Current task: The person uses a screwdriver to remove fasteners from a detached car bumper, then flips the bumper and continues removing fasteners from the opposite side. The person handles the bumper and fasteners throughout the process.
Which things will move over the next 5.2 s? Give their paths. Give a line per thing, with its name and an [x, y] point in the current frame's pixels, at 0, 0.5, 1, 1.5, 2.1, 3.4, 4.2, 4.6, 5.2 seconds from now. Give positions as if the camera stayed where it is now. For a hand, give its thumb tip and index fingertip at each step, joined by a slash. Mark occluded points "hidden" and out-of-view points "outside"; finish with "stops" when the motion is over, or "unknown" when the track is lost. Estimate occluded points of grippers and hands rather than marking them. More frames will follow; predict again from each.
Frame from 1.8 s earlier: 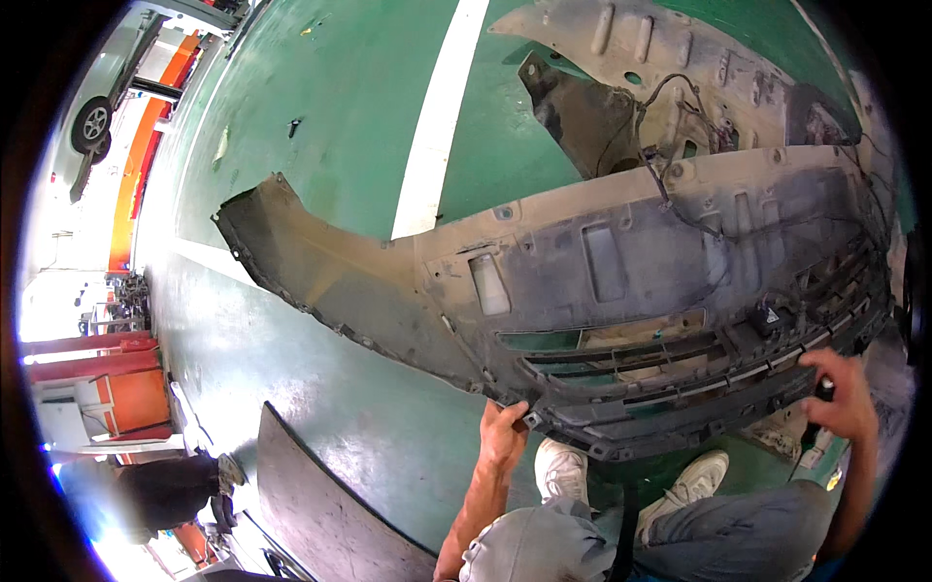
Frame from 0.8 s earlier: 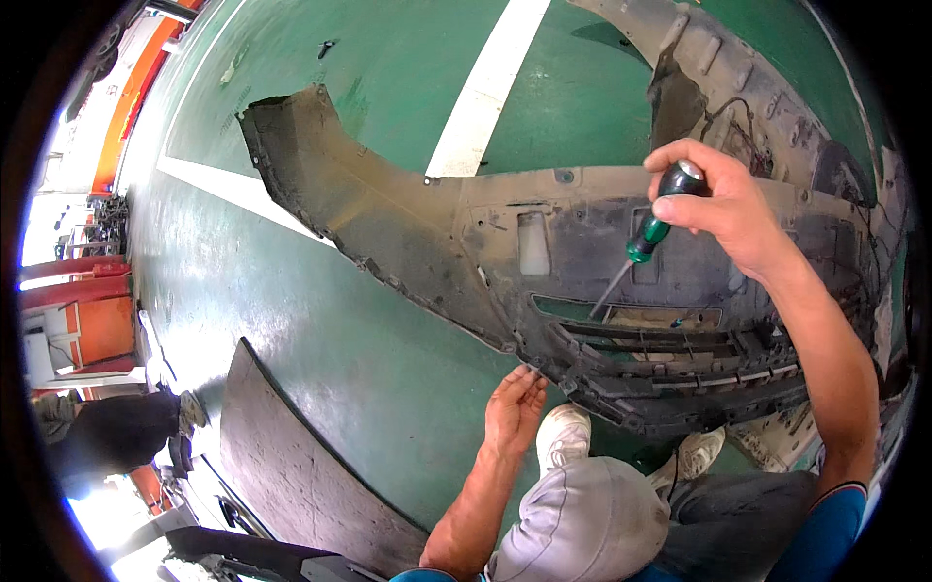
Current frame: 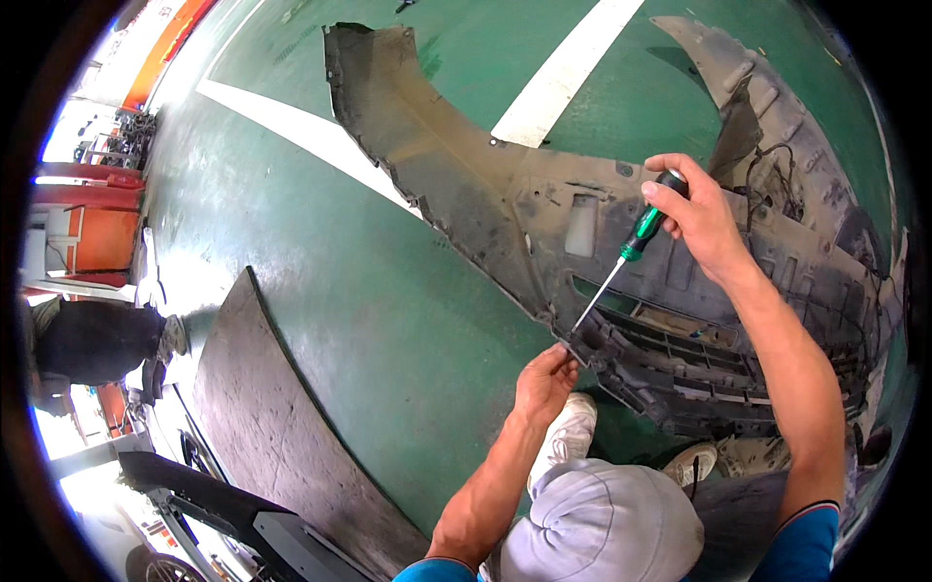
green and black screwdriver: [635, 244] [626, 246] [626, 244] [620, 246] [619, 242] [650, 256] [639, 251] [630, 251] [650, 254]
dusty black car bumper: [706, 291] [714, 288] [713, 289] [709, 288] [709, 295] [713, 297] [720, 301] stops
left hand: [558, 346]/[564, 347] [551, 347]/[560, 351] [547, 342]/[558, 351] [544, 342]/[555, 352] [547, 344]/[556, 352] [585, 371]/[591, 364] [594, 377]/[596, 360] [593, 377]/[597, 361] [586, 377]/[591, 367]
right hand: [648, 186]/[647, 173] [635, 188]/[636, 177] [631, 190]/[632, 179] [623, 188]/[625, 177] [622, 181]/[625, 170] [648, 198]/[649, 181] [631, 189]/[644, 183] [623, 190]/[637, 185] [646, 217]/[640, 205]

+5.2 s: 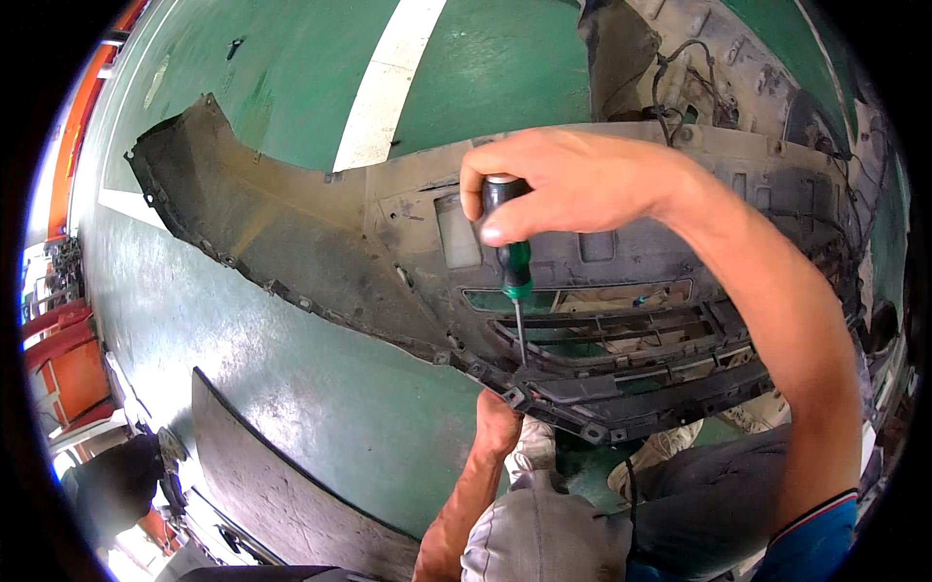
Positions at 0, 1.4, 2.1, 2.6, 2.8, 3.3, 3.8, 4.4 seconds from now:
green and black screwdriver: [517, 282] [517, 275] [501, 268] [502, 260] [510, 253] [514, 251] [508, 251] [510, 258]
dusty black car bumper: [670, 255] [651, 268] stops
left hand: [527, 384]/[530, 370] [529, 319]/[538, 305] [526, 311]/[524, 311] [530, 306]/[526, 311] [532, 303]/[518, 306] [538, 305]/[525, 305] [538, 311]/[518, 317] [539, 317]/[520, 323]
right hand: [491, 239]/[492, 212] [487, 208]/[483, 187] [459, 209]/[462, 183] [447, 193]/[456, 174] [459, 190]/[481, 169] [469, 197]/[483, 166] [462, 195]/[474, 170] [469, 200]/[481, 173]

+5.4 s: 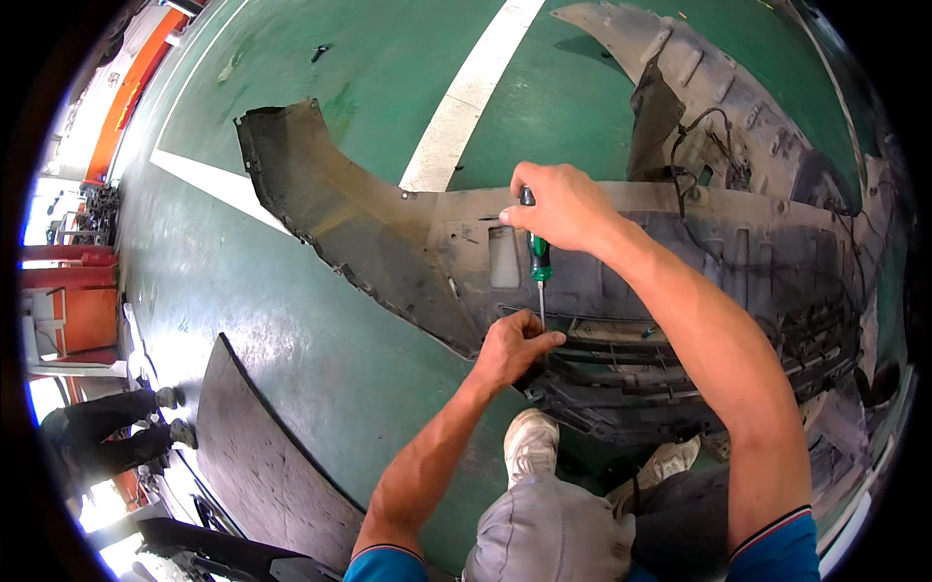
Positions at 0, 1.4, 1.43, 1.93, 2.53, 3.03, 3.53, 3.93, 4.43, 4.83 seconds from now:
green and black screwdriver: [542, 268] [771, 260] [774, 263] [812, 315] [817, 312] [850, 340] [845, 358] [808, 530] outside [806, 562]
dusty black car bumper: [677, 284] [705, 291] [701, 291] [696, 281] [690, 300] [684, 297] [683, 303] [710, 308] stops
left hand: [555, 339]/[541, 333] [527, 335]/[525, 336] [524, 333]/[524, 336] [517, 327]/[512, 355] [558, 401]/[552, 398] [569, 416]/[566, 411] [563, 413]/[558, 409] [570, 515]/[580, 510] outside outside
right hand: [523, 215]/[528, 196] [808, 206]/[792, 156] [814, 208]/[798, 160] [833, 215]/[808, 206] [853, 232]/[830, 220] [884, 279]/[866, 255] [862, 334]/[841, 314] [797, 483]/[793, 472] outside/[745, 579] [798, 568]/[806, 550]

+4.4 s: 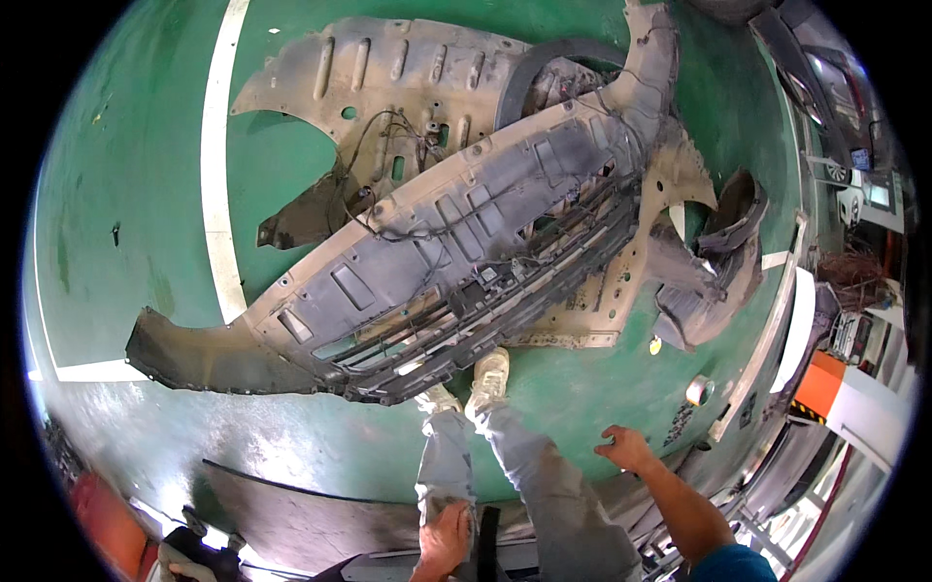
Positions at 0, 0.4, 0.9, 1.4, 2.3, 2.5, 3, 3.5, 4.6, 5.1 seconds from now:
green and black screwdriver: [619, 463] [662, 412] [721, 249] [666, 133] [630, 138] [630, 139] [630, 139] [629, 139] [620, 145] [618, 141]
dusty black car bumper: [444, 255] [444, 255] [444, 255] [444, 255] [518, 221] [518, 220] [519, 217] stops
left hand: [462, 514]/[463, 507] [469, 492]/[466, 485] [545, 455]/[544, 451] [623, 307]/[625, 320] [601, 262]/[613, 278] stops
right hand: [595, 451]/[606, 435] [652, 420]/[658, 400] [692, 216]/[689, 204] [656, 99]/[652, 99] [613, 106]/[611, 106] [612, 107]/[610, 106] [613, 107]/[611, 107] [613, 107]/[611, 107] [601, 112]/[605, 101] [598, 110]/[604, 113]

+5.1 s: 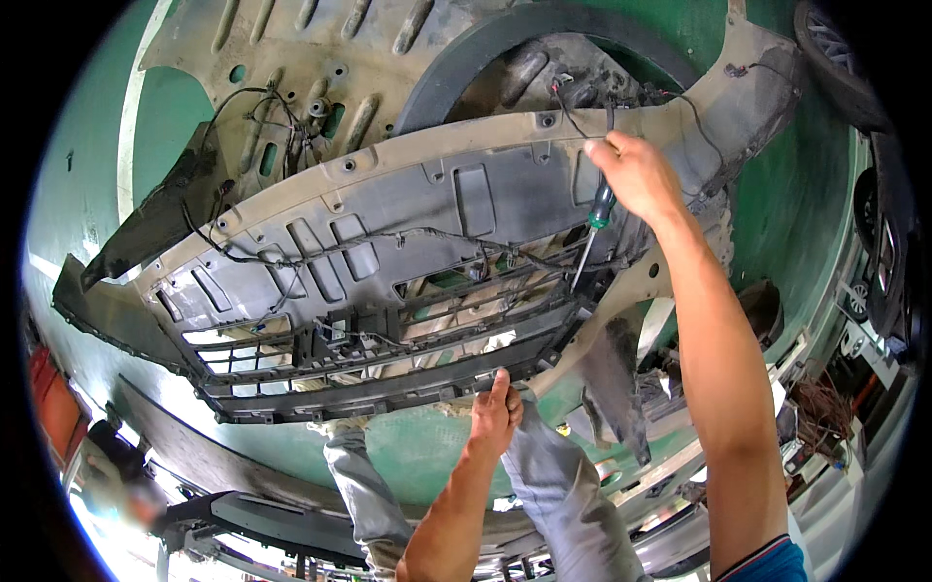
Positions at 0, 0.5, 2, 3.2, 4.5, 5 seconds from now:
left hand: [500, 369]/[504, 398] [501, 369]/[503, 399] [575, 280]/[570, 279] [563, 292]/[563, 280] [570, 294]/[568, 281] [565, 295]/[569, 284]
right hand: [589, 149]/[601, 154] [596, 173]/[609, 168] [572, 164]/[587, 152] [580, 172]/[580, 156] [574, 171]/[573, 160] [580, 177]/[569, 158]

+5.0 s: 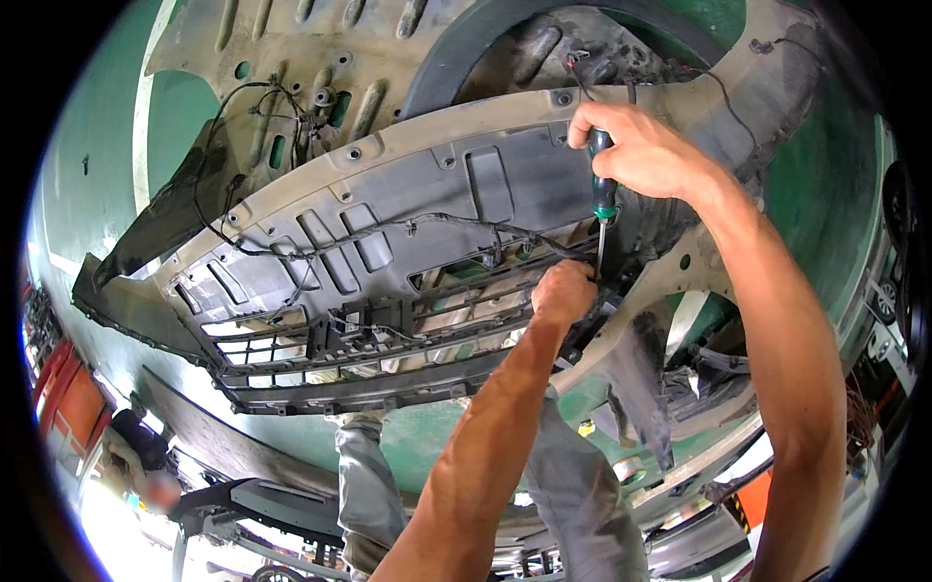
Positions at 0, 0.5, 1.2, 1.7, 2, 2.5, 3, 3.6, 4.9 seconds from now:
green and black screwdriver: [604, 205] [608, 204] [600, 206] [601, 211] [598, 206] [594, 209] [664, 215] [469, 509] outside
left hand: [588, 288]/[593, 277] [594, 287]/[592, 275] [595, 288]/[593, 275] [596, 290]/[592, 276] [591, 289]/[593, 278] [593, 288]/[592, 277] [593, 282]/[584, 274] [404, 519]/[414, 521] outside
right hand: [599, 159]/[586, 138] [604, 156]/[599, 143] [585, 154]/[585, 139] [588, 160]/[578, 138] [590, 159]/[581, 134] [580, 165]/[578, 146] [731, 210]/[730, 169] [482, 551]/[475, 531] outside

